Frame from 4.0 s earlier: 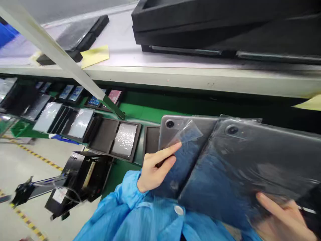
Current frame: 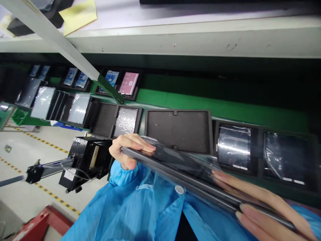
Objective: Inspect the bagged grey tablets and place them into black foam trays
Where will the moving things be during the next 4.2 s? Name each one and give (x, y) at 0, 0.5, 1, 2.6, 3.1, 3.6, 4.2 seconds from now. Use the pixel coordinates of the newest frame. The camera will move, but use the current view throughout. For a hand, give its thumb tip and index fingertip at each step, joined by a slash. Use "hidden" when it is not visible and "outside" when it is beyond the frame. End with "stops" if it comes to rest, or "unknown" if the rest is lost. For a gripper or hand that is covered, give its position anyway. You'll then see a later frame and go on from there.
bagged grey tablet: (201, 175) (195, 173) (178, 153) (235, 160) (221, 171) (194, 137) (184, 129)
bagged grey tablet: (201, 189) (194, 187) (188, 173) (236, 171) (223, 188) (238, 145) (248, 134)
left hand: (125, 174)/(140, 151) (136, 184)/(142, 152) (205, 189)/(183, 168) (173, 163)/(170, 146) (176, 182)/(173, 158) (177, 126)/(172, 123) (168, 136)/(156, 122)

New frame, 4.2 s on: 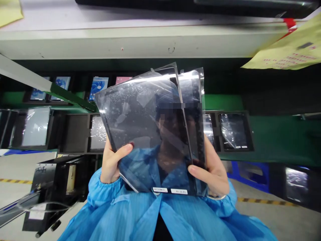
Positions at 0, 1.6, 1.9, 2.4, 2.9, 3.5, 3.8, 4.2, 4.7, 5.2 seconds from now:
bagged grey tablet: (146, 133) (135, 144) (133, 131) (133, 129) (141, 126) (154, 123) (153, 124) (206, 121) (229, 130) (229, 130)
bagged grey tablet: (193, 127) (174, 136) (159, 128) (159, 123) (168, 123) (192, 122) (198, 123) (269, 117) (280, 118) (280, 118)
black foam tray: (131, 140) (131, 140) (131, 140) (131, 140) (131, 140) (177, 122) (176, 123) (228, 121) (246, 131) (246, 131)
black foam tray: (111, 86) (111, 86) (111, 86) (111, 86) (111, 86) (111, 86) (111, 86) (111, 86) (111, 86) (143, 80)
bagged grey tablet with blue wallpaper: (99, 87) (99, 87) (99, 87) (99, 87) (99, 87) (99, 87) (99, 87) (99, 87) (99, 87) (127, 75)
bagged grey tablet with pink wallpaper: (123, 80) (123, 80) (123, 80) (123, 80) (123, 80) (123, 80) (123, 80) (123, 80) (123, 80) (157, 73)
left hand: (132, 143)/(122, 130) (143, 129)/(138, 116) (142, 128)/(135, 115) (131, 127)/(130, 125) (133, 127)/(126, 123) (125, 132)/(125, 130) unknown
right hand: (186, 165)/(192, 129) (183, 140)/(177, 118) (175, 133)/(177, 117) (171, 122)/(172, 119) (175, 126)/(177, 122) (182, 124)/(183, 122) (179, 123)/(181, 121) (233, 119)/(238, 119) (221, 104)/(224, 103) (158, 108)/(159, 103)

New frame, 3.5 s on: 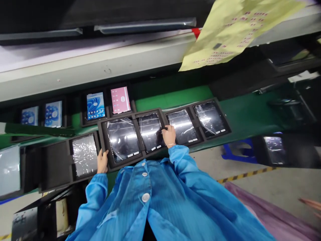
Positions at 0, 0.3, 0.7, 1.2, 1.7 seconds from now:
bagged grey tablet: (123, 139) (118, 143) (165, 128) (184, 132) (184, 132)
bagged grey tablet: (151, 132) (152, 134) (200, 117) (207, 118) (207, 118)
black foam tray: (137, 136) (131, 141) (178, 125) (199, 128) (199, 128)
black foam tray: (108, 105) (108, 105) (108, 105) (108, 105) (125, 107)
bagged grey tablet with blue wallpaper: (95, 106) (95, 106) (95, 106) (95, 106) (111, 108)
bagged grey tablet with pink wallpaper: (120, 100) (120, 100) (120, 100) (120, 100) (134, 100)
right hand: (160, 128)/(161, 125) (158, 127)/(160, 124) (203, 111)/(207, 110) (189, 101)/(191, 99) (135, 118)/(135, 113)

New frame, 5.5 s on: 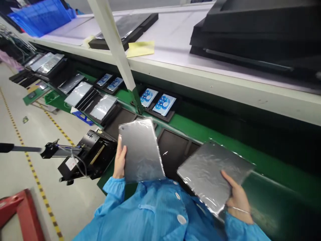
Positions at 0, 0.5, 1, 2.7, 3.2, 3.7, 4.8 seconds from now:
bagged grey tablet with blue wallpaper: (141, 151) (96, 170) (119, 157) (243, 202) (257, 210) (252, 209) (245, 207)
bagged grey tablet with pink wallpaper: (215, 175) (137, 135) (120, 122) stops
left hand: (127, 144)/(120, 135) (80, 170)/(69, 167) (99, 152)/(92, 147) (203, 173)/(205, 169) (206, 174)/(218, 178) (199, 166)/(208, 173) (179, 168)/(189, 161)
right hand: (218, 170)/(220, 171) (145, 124)/(144, 124) unknown

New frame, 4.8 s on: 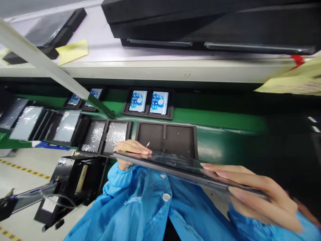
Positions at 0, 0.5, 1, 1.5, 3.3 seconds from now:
bagged grey tablet with blue wallpaper: (186, 171) (183, 171) (178, 168) (175, 159) (194, 167)
left hand: (133, 163)/(142, 152) (133, 163)/(142, 152) (136, 170)/(142, 157) (176, 171)/(171, 158) (147, 156)/(149, 152)

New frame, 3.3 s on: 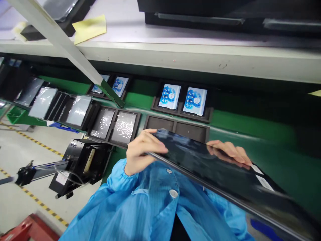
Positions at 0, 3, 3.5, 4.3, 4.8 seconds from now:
bagged grey tablet with blue wallpaper: (216, 173) (211, 167) (203, 160) (183, 143) (186, 148)
left hand: (163, 153)/(167, 149) (207, 211)/(182, 180) (177, 193)/(168, 170) (160, 138)/(155, 127) (160, 142)/(157, 137)
right hand: (248, 163)/(232, 158) (253, 209)/(232, 211) unknown

